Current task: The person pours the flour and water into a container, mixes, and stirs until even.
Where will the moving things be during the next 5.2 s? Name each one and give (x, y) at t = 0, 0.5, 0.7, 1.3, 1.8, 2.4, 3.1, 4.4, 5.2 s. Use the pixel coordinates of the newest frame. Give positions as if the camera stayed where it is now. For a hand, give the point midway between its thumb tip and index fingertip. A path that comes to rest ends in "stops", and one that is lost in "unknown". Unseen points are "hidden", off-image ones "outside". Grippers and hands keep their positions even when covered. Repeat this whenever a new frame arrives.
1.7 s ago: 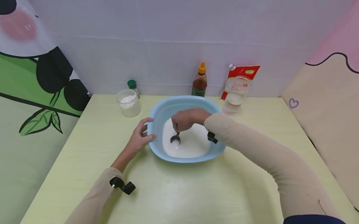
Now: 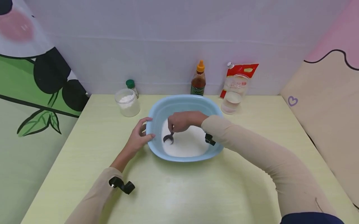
small metal spoon: (169, 137) (174, 131) (170, 140) (168, 139) (169, 145) (168, 142) (167, 142) (175, 119) (179, 128)
right hand: (168, 132) (173, 127) (170, 133) (167, 133) (168, 138) (167, 136) (166, 135) (175, 118) (177, 124)

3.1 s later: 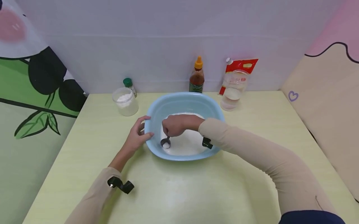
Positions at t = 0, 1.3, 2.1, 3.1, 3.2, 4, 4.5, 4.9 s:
small metal spoon: (166, 141) (174, 118) (178, 126) (169, 133) (177, 123) (193, 123) (178, 133) (177, 135)
right hand: (165, 134) (174, 116) (176, 122) (170, 128) (177, 120) (191, 119) (179, 127) unknown

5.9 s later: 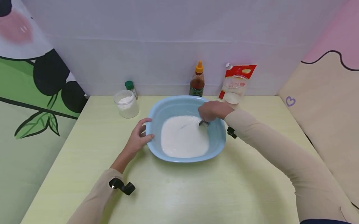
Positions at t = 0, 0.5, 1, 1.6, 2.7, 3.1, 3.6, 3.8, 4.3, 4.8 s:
small metal spoon: (204, 123) (180, 143) (202, 127) (192, 124) (184, 138) (191, 117) (176, 141) (176, 125) (177, 142) (186, 137)
right hand: (200, 122) (180, 136) (198, 122) (191, 120) (184, 129) (189, 114) (176, 133) (176, 121) (177, 134) (183, 130)

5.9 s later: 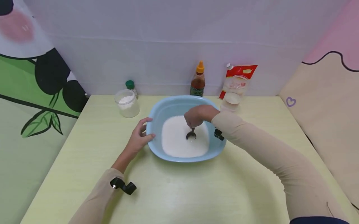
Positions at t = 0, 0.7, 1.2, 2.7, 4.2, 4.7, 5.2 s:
small metal spoon: (191, 134) (186, 139) (190, 120) (174, 147) (194, 146) (183, 116) (192, 145)
right hand: (187, 127) (183, 131) (188, 117) (175, 138) (191, 135) (184, 116) (190, 134)

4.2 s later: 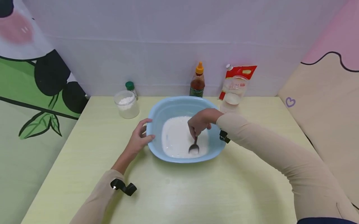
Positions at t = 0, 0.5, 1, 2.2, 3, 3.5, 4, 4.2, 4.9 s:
small metal spoon: (194, 146) (183, 117) (192, 145) hidden (188, 120) (178, 137) (191, 119) (200, 131) (189, 120)
right hand: (191, 135) (184, 116) (190, 135) unknown

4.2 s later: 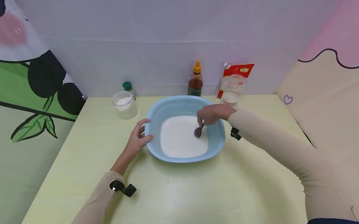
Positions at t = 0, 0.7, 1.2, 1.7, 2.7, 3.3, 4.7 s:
small metal spoon: (199, 131) (188, 120) (181, 143) (184, 124) (165, 126) (166, 143) (201, 146)
right hand: (196, 126) (187, 118) (182, 137) (184, 121) (168, 123) (167, 137) (197, 137)

